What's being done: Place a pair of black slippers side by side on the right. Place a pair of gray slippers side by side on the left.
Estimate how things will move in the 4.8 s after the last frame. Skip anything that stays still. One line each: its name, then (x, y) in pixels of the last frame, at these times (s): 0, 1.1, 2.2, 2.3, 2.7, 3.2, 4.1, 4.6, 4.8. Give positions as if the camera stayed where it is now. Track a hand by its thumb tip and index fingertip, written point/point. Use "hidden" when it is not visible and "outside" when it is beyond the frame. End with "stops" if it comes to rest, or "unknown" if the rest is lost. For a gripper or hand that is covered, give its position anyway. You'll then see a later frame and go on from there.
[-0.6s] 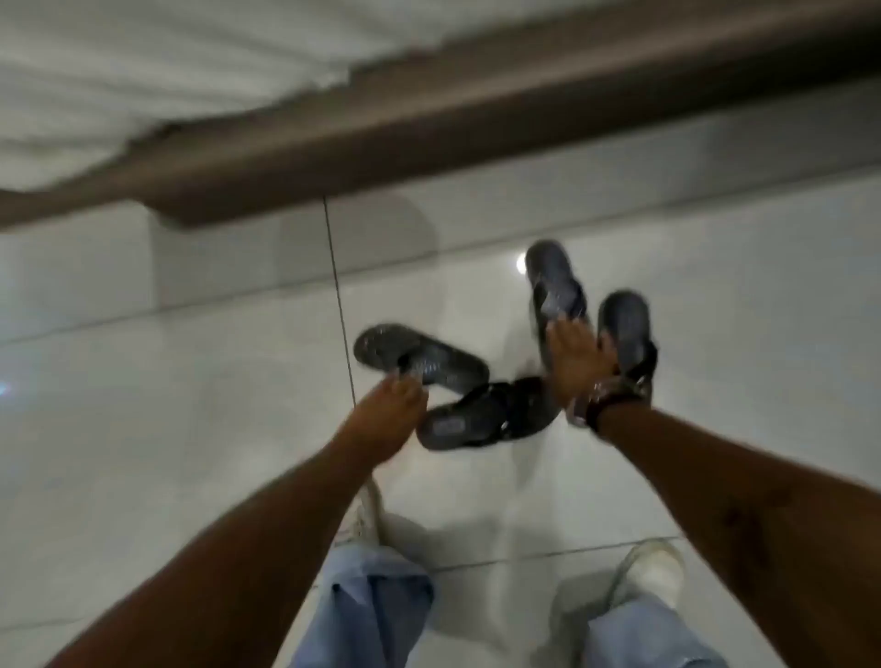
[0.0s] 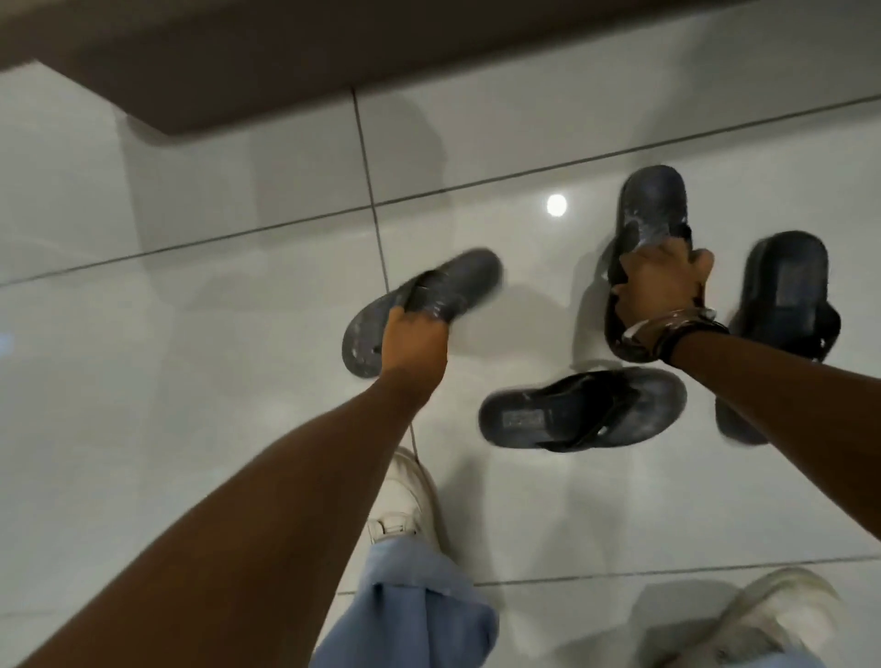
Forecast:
gray patterned slipper: (420, 311) (377, 358) (377, 358) (377, 358) (373, 355) (383, 363) (370, 336) (359, 299) (360, 298)
gray patterned slipper: (651, 262) (484, 331) (484, 331) (484, 331) (478, 323) (459, 338) (435, 344) (422, 286) (424, 285)
black slipper: (582, 409) (581, 411) (734, 351) (745, 353) (724, 344) stops
black slipper: (778, 335) (778, 338) (833, 348) (846, 343) (815, 345) stops
left hand: (431, 343)/(436, 347) (634, 365)/(610, 388) (807, 376)/(790, 380) (762, 366)/(750, 369) (406, 364)/(397, 351) (400, 383)/(399, 373) (404, 346)/(403, 346) (390, 269)/(380, 285) (394, 283)/(381, 286)
right hand: (631, 296)/(632, 282) (748, 379)/(769, 356) (834, 393)/(823, 382) (801, 393)/(789, 367) (501, 351)/(468, 327) (455, 379)/(443, 347) (537, 378)/(530, 311) stops

